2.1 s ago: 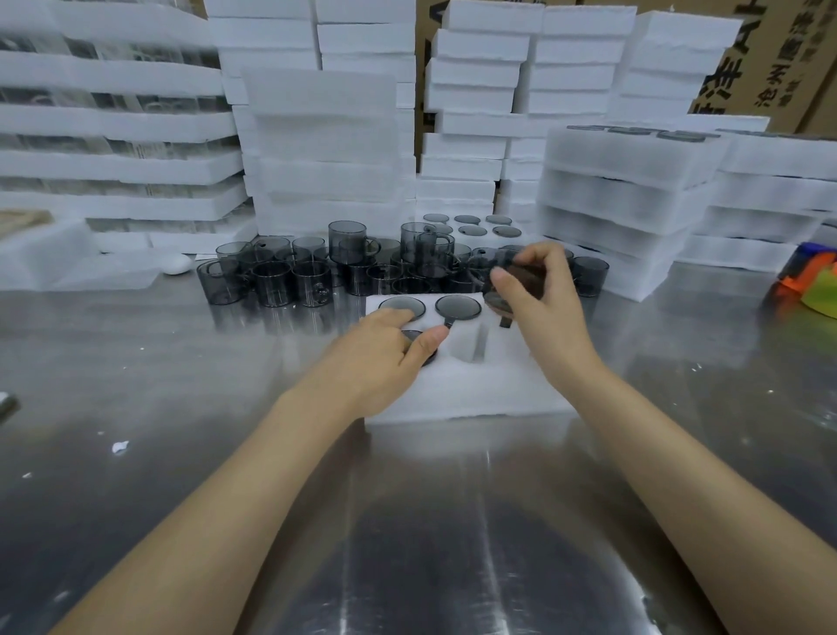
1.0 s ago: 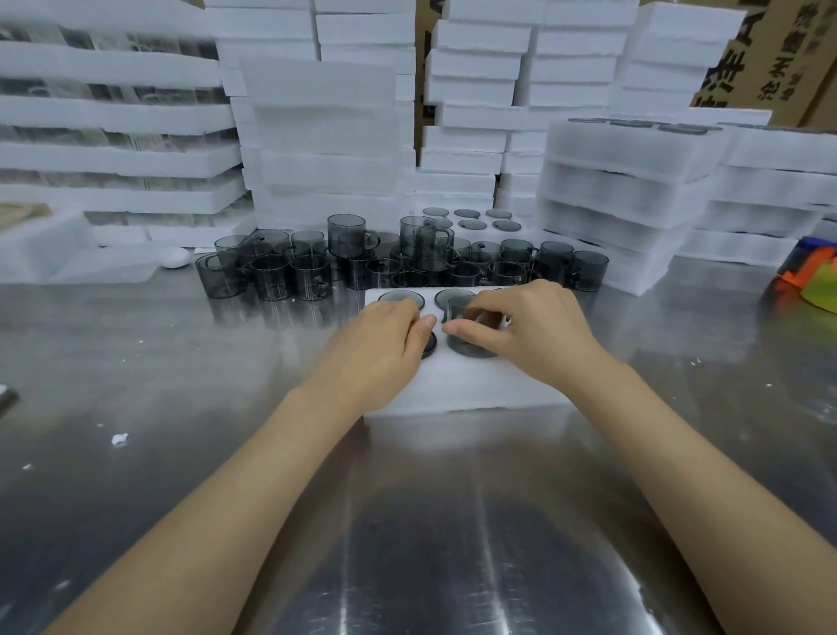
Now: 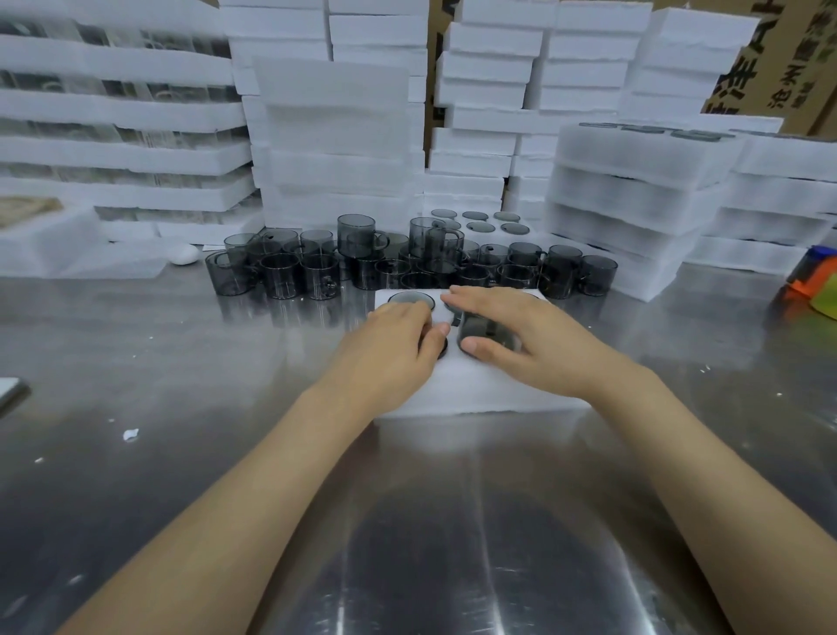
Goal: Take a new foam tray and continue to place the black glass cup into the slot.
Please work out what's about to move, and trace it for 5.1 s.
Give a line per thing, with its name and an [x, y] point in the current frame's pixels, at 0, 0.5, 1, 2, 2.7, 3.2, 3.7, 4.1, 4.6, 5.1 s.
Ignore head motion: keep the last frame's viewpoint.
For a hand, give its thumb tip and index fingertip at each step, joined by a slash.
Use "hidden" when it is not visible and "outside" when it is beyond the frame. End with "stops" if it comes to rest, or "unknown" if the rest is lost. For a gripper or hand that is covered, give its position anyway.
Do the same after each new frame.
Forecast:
black glass cup: [558, 275] [558, 275] [558, 275] [558, 275] [556, 277] [562, 266] [590, 277] [541, 253] [483, 300] [534, 294]
left hand: [440, 320]/[422, 337] [438, 321]/[425, 336] [437, 322]/[424, 339] [516, 386]/[510, 323] [514, 383]/[504, 328] [522, 380]/[517, 310] [519, 381]/[509, 322] [516, 384]/[511, 312] [499, 399]/[490, 355] [512, 386]/[513, 326]
right hand: [463, 338]/[444, 292] [461, 338]/[434, 309] [462, 350]/[437, 309] [637, 277]/[605, 281] [572, 298]/[571, 254] [577, 283]/[574, 253] [597, 284]/[596, 282] [534, 276]/[535, 265] [479, 326]/[482, 321] [511, 302]/[528, 248]

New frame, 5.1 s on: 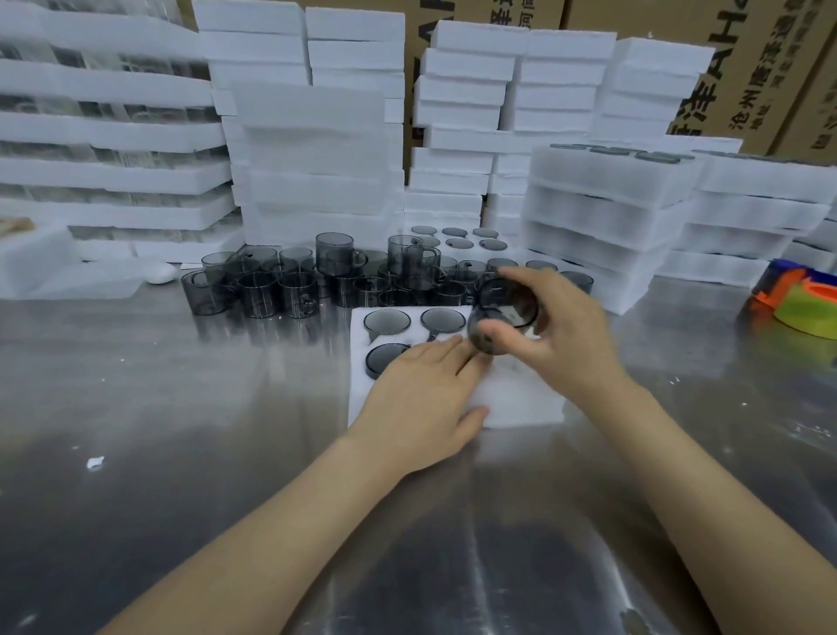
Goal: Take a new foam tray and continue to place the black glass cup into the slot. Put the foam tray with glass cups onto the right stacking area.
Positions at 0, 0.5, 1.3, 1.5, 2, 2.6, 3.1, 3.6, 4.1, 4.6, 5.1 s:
white foam tray: [456, 368] [456, 368] [456, 368] [456, 368] [455, 372] [460, 359] [484, 165] [473, 212] [462, 228] stops
white foam tray: [310, 107] [310, 107] [310, 107] [310, 107] [310, 107] [310, 107] [310, 107] [310, 107] [310, 107] [299, 101] [405, 362]
black glass cup: [461, 359] [461, 359] [461, 359] [461, 359] [461, 359] [478, 336] [493, 154] [466, 197] [464, 213] stops
black glass cup: [502, 313] [516, 344] [517, 351] [518, 351] [520, 354] [529, 239] [536, 161] [500, 198] [500, 204] [500, 210] [500, 216]
left hand: [485, 403]/[486, 343] [486, 398]/[492, 335] [383, 314]/[381, 295] [380, 326]/[370, 316] [380, 334]/[380, 334] [347, 325]/[367, 327] [356, 319]/[386, 319] [366, 317]/[394, 318] [372, 322]/[399, 330] [373, 319]/[399, 327] [272, 326]/[285, 319]
right hand: [481, 321]/[497, 267] [486, 325]/[534, 317] [502, 319]/[476, 309] [493, 342]/[475, 315] [476, 342]/[476, 335] [461, 393]/[462, 344] [482, 186]/[490, 166] [464, 224]/[461, 209] [413, 147]/[403, 112] [349, 114]/[356, 116] [459, 407]/[444, 365]

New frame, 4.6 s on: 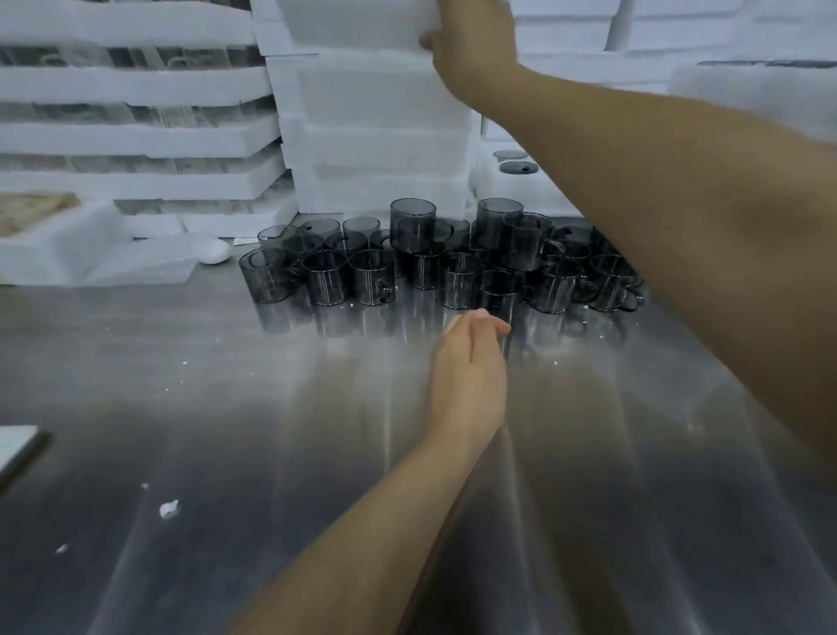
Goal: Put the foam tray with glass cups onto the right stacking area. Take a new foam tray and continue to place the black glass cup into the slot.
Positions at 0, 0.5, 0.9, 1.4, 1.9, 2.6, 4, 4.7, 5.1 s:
white foam tray: [370, 21] [540, 382] [545, 416] [550, 420] [592, 412] [622, 433] [622, 433] [614, 427] [627, 426]
black glass cup: [608, 283] [608, 283] [608, 283] [622, 287] [742, 219] [564, 316] [531, 349] [536, 364] [541, 348]
left hand: [480, 315]/[517, 327] [351, 323]/[365, 312] [400, 324]/[416, 314] [428, 346]/[446, 306] [451, 341]/[475, 312] [537, 353]/[531, 269] [505, 304]/[504, 340] [497, 317]/[495, 309] [545, 422]/[463, 320]
right hand: [436, 35]/[445, 37] [668, 478]/[639, 411] [766, 325]/[734, 303] [631, 299]/[635, 276] [735, 257]/[741, 250] [586, 349]/[584, 349] [551, 360]/[524, 320] [547, 400]/[510, 336] [759, 319]/[730, 300]

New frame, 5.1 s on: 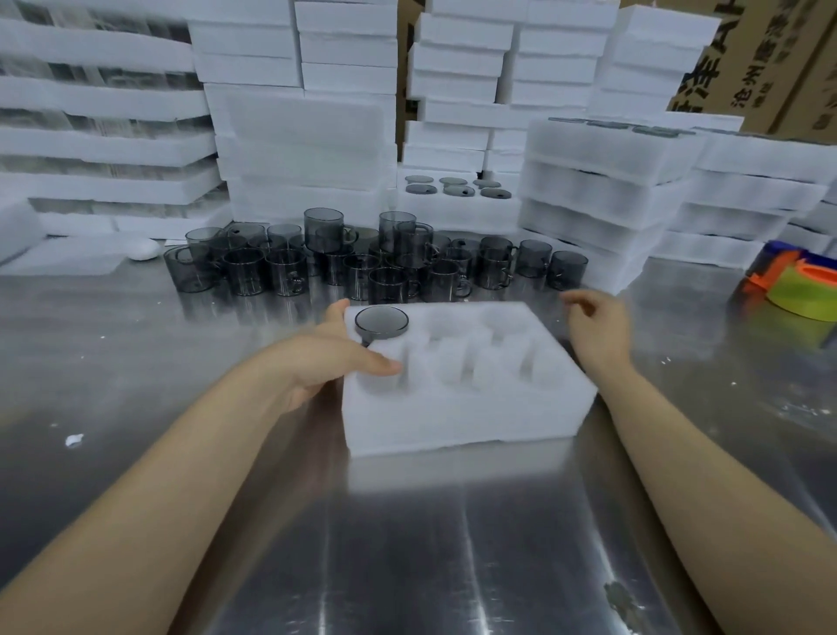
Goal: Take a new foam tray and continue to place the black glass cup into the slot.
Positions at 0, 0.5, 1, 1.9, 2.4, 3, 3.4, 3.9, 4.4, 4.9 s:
white foam tray: [464, 376] [461, 356] stops
black glass cup: [566, 271] [561, 269] [561, 275] [425, 259] [417, 279] [450, 288] [446, 291] [445, 298] [443, 305] [444, 306]
left hand: [400, 372]/[352, 302] [400, 351]/[364, 286] [400, 349]/[370, 282] [401, 343]/[371, 285] stops
right hand: [576, 305]/[560, 292] [571, 295]/[575, 258] [581, 294]/[577, 257] [417, 286]/[440, 233] [410, 305]/[423, 248] [440, 294]/[450, 258] [454, 309]/[438, 291] [466, 298]/[430, 275] [428, 321]/[419, 311] [561, 265]/[543, 256]

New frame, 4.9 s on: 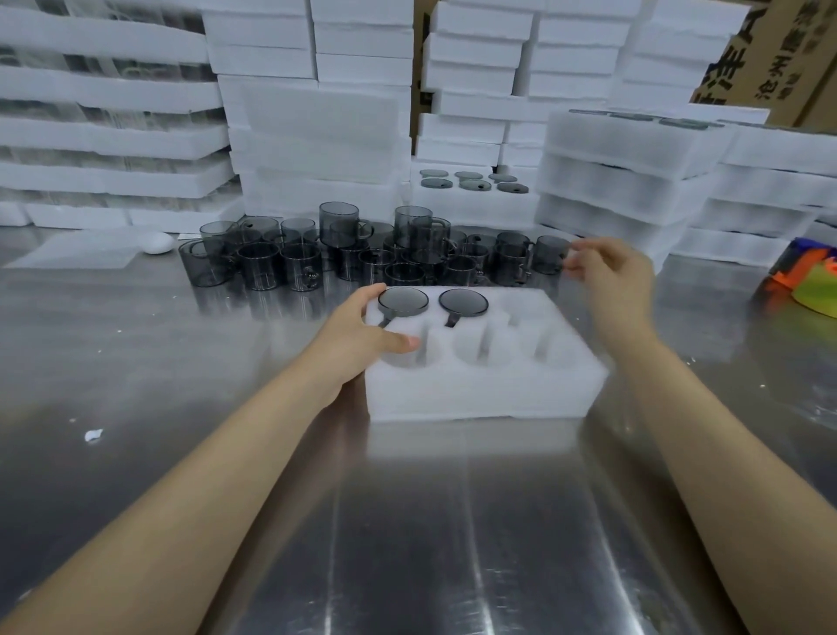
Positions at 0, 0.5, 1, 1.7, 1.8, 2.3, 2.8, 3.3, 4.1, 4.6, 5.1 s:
black glass cup: [549, 255] [549, 254] [549, 255] [599, 259] [626, 241] [496, 262] [494, 273] [525, 261] [521, 303] stops
right hand: [584, 262]/[565, 253] [567, 278]/[568, 256] [548, 278]/[560, 247] [585, 276]/[605, 267] [606, 260]/[640, 233] [480, 292]/[505, 246] [488, 297]/[481, 219] [501, 274]/[539, 226] [499, 295]/[513, 272] [517, 286]/[495, 282] [553, 273]/[544, 261]

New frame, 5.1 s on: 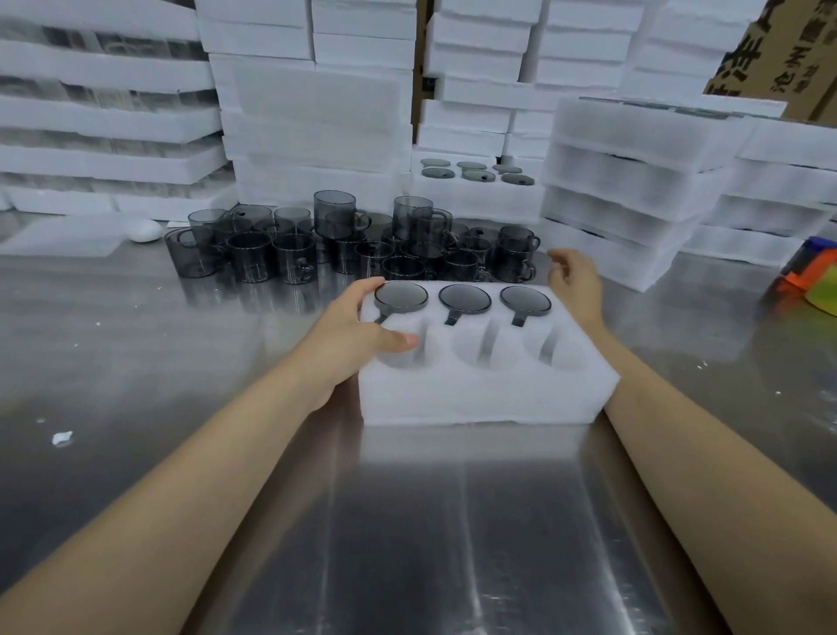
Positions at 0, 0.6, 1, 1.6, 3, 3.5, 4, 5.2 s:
black glass cup: [511, 264] [516, 264] [586, 273] [460, 272] [408, 329] stops
left hand: [418, 336]/[390, 275] [419, 331]/[389, 271] [421, 331]/[396, 274] [420, 330]/[392, 274] [391, 285]/[398, 318] [384, 326]/[428, 294] [400, 303]/[426, 289] [386, 293]/[392, 265]
right hand: [560, 270]/[551, 256] [534, 270]/[538, 263] [581, 269]/[582, 287] [455, 307]/[457, 239] [435, 329]/[434, 332] [421, 344]/[439, 357] [418, 347]/[401, 302] [426, 317]/[403, 316]

